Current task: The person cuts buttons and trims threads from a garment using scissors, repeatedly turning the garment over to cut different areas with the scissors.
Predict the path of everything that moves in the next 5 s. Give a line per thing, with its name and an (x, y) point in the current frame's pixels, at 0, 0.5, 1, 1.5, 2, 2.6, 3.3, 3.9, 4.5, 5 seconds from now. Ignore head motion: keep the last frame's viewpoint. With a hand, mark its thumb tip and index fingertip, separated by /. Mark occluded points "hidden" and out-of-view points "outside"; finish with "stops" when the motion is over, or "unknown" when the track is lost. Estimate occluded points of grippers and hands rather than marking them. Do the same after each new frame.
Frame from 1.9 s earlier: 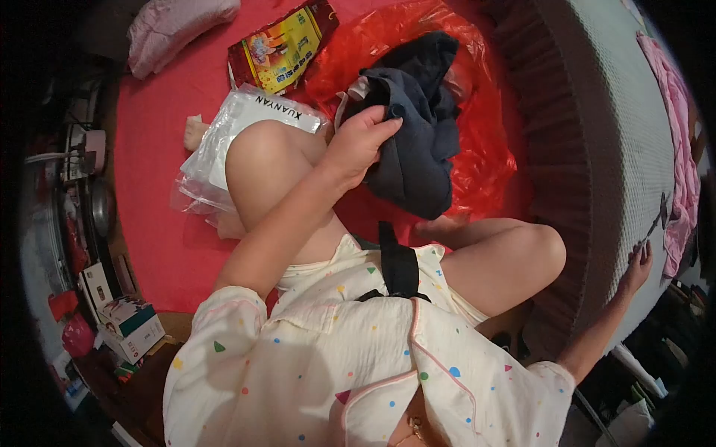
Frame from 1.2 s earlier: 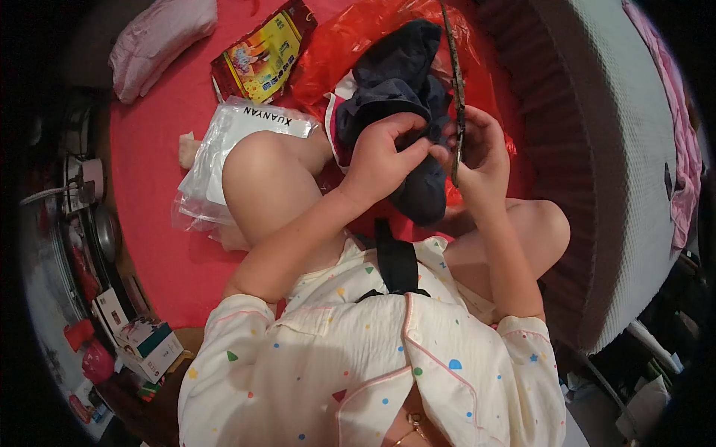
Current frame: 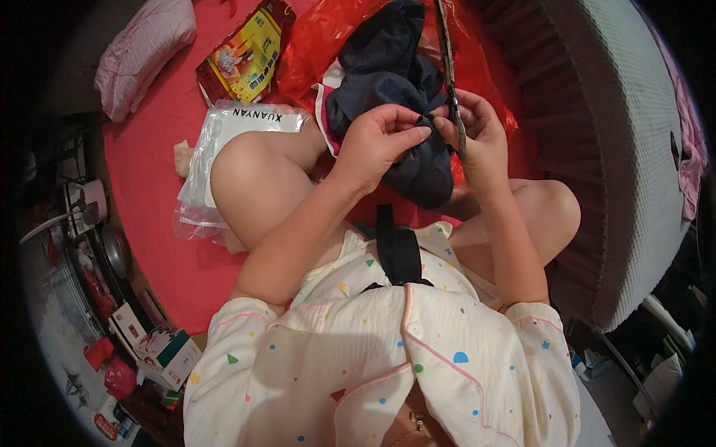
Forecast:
dark navy garment: (392, 92) (390, 91) (392, 90) (386, 91) (384, 92) (375, 100) (380, 104) (385, 104) stops
large metal scissors: (451, 89) (469, 188) (462, 180) (461, 172) (454, 168) (446, 181) (444, 185) (452, 180) (491, 117) (490, 121)
small dark button: (424, 120) (412, 106) (408, 107) (415, 116) hidden hidden hidden hidden (441, 143) (450, 140)
left hand: (425, 133)/(422, 122) (405, 120)/(403, 103) (401, 121)/(404, 102) (407, 129)/(409, 111) (418, 138)/(423, 116) (422, 143)/(438, 123) (426, 156)/(443, 136) (425, 158)/(441, 133) (432, 166)/(447, 140) (430, 149)/(433, 141)
right hand: (437, 121)/(453, 92) (485, 231)/(463, 210) (453, 233)/(465, 196) (445, 218)/(472, 177) (438, 215)/(458, 175) (445, 219)/(441, 201) (438, 225)/(437, 204) (457, 223)/(443, 202) (452, 149)/(473, 121) (459, 139)/(466, 123)

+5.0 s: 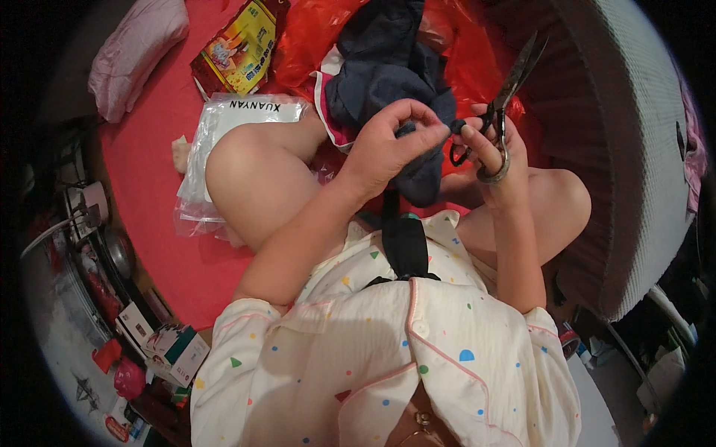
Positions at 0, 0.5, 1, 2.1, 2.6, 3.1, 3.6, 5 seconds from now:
dark navy garment: (392, 87) (392, 88) (392, 89) (389, 89) (391, 89) (392, 90) (414, 73) (421, 110)
large metal scissors: (499, 106) (488, 111) (492, 109) (493, 107) (488, 110) (492, 109) (557, 100) (509, 78)
small dark button: (458, 126) (441, 135) (441, 128) (438, 129) (440, 128) (446, 127) (511, 108) (662, 148)
left hand: (437, 136)/(439, 128) (427, 118)/(433, 126) (440, 137)/(433, 130) (430, 125)/(436, 124) (440, 132)/(437, 123) (435, 128)/(438, 114) (417, 110)/(420, 113) (334, 35)/(453, 68)
right hand: (467, 125)/(474, 108) (450, 138)/(462, 117) (455, 133)/(468, 111) (451, 131)/(472, 105) (448, 133)/(464, 111) (452, 132)/(469, 113) (515, 113)/(533, 98) (496, 99)/(485, 56)

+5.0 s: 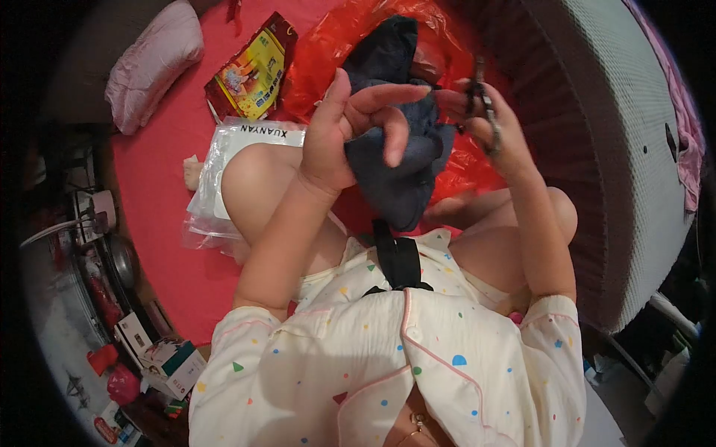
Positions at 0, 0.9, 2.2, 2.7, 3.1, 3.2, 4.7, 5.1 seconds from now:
dark navy garment: (397, 129) (391, 135) (383, 98) (386, 95) (385, 95) (385, 95) (379, 91) (373, 92)
large metal scissors: (480, 98) (482, 76) (466, 79) (473, 75) (464, 71) (454, 77) (459, 150) (456, 145)
small dark button: hidden hidden hidden (431, 106) (432, 106) (431, 106) (417, 98) (419, 103)
left hand: (330, 71)/(421, 93) (369, 36)/(399, 23) (425, 123)/(425, 125) (423, 121)/(425, 106) (422, 124)/(423, 109) (421, 125)/(420, 110) (403, 104)/(397, 94) (414, 114)/(411, 100)
right hand: (467, 118)/(461, 82) (457, 87)/(452, 57) (441, 129)/(450, 83) (449, 104)/(458, 78) (436, 111)/(455, 75) (433, 116)/(451, 79) (447, 198)/(474, 158) (443, 190)/(466, 154)

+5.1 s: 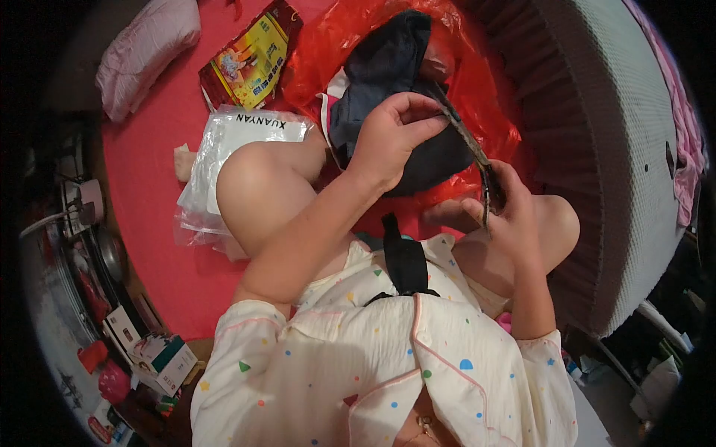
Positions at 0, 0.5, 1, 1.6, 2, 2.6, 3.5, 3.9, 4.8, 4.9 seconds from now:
dark navy garment: (398, 93) (387, 101) (389, 104) (392, 108) (393, 109) stops
large metal scissors: (479, 156) (475, 164) (476, 175) (472, 180) (474, 182) (471, 181) (469, 185) (470, 185) (473, 176) (472, 174)
left hand: (441, 122)/(438, 106) (444, 128)/(444, 115) (451, 137)/(469, 117) (456, 145)/(471, 129) (456, 150)/(473, 130) (456, 154)/(473, 136) (457, 161)/(474, 145) (457, 162)/(475, 147) (454, 153)/(473, 136) (454, 153)/(474, 136)
right hand: (463, 203)/(486, 166) (473, 205)/(471, 177) (479, 216)/(471, 193) (479, 218)/(465, 195) (477, 221)/(470, 206) (481, 220)/(464, 198) (478, 225)/(464, 202) (476, 224)/(467, 210) (482, 215)/(464, 192) (482, 216)/(464, 190)

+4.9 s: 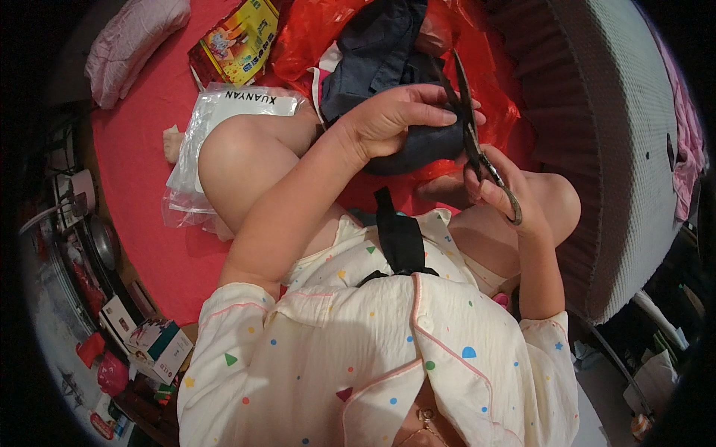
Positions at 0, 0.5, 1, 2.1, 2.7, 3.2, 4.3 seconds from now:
dark navy garment: (388, 78) (391, 77) (391, 79) (436, 85) (462, 83) (409, 88) (420, 90)
large metal scissors: (471, 143) (524, 105) (483, 78) (675, 174) (494, 85) (495, 88) (512, 79)
small dark button: hidden (454, 109) (451, 108) hidden (649, 172) stops
left hand: (451, 120)/(472, 104) (450, 115)/(471, 104) (448, 118)/(468, 104) (415, 85)/(416, 71) (428, 141)/(456, 135) (445, 178)/(442, 165) (426, 103)/(416, 74)
right hand: (482, 187)/(461, 161) (487, 131)/(505, 103) (460, 114)/(485, 85) (656, 176)/(663, 189) (481, 99)/(478, 103) (478, 100)/(459, 88) (486, 94)/(493, 82)

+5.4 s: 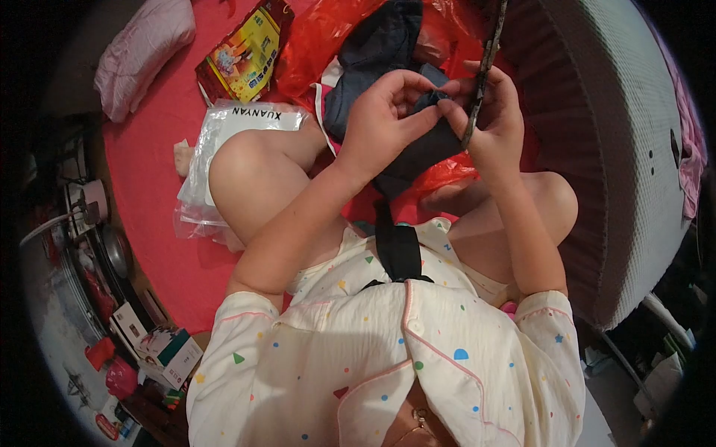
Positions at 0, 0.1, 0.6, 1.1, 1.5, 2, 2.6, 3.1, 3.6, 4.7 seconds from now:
dark navy garment: (392, 95) (390, 96) (389, 92) (379, 93) (376, 94) (371, 88) (368, 92) (371, 95) (371, 97) (374, 101)
large metal scissors: (487, 67) (490, 67) (471, 82) (463, 130) (457, 136) (447, 140) (445, 154) (444, 161) stops
left hand: (439, 113)/(432, 87) (439, 114)/(433, 90) (417, 100)/(416, 95) (405, 95)/(401, 88) (412, 107)/(408, 95) (414, 110)/(412, 100) (421, 118)/(437, 97) (425, 128)/(440, 113) (427, 132)/(441, 115) (432, 140)/(445, 125)
right hand: (441, 104)/(468, 65) (446, 98)/(469, 65) (454, 117)/(459, 91) (452, 200)/(482, 133) (446, 194)/(468, 141) (442, 187)/(448, 159) (458, 193)/(443, 179) (460, 196)/(438, 185) (453, 200)/(442, 191) (450, 203)/(435, 189)

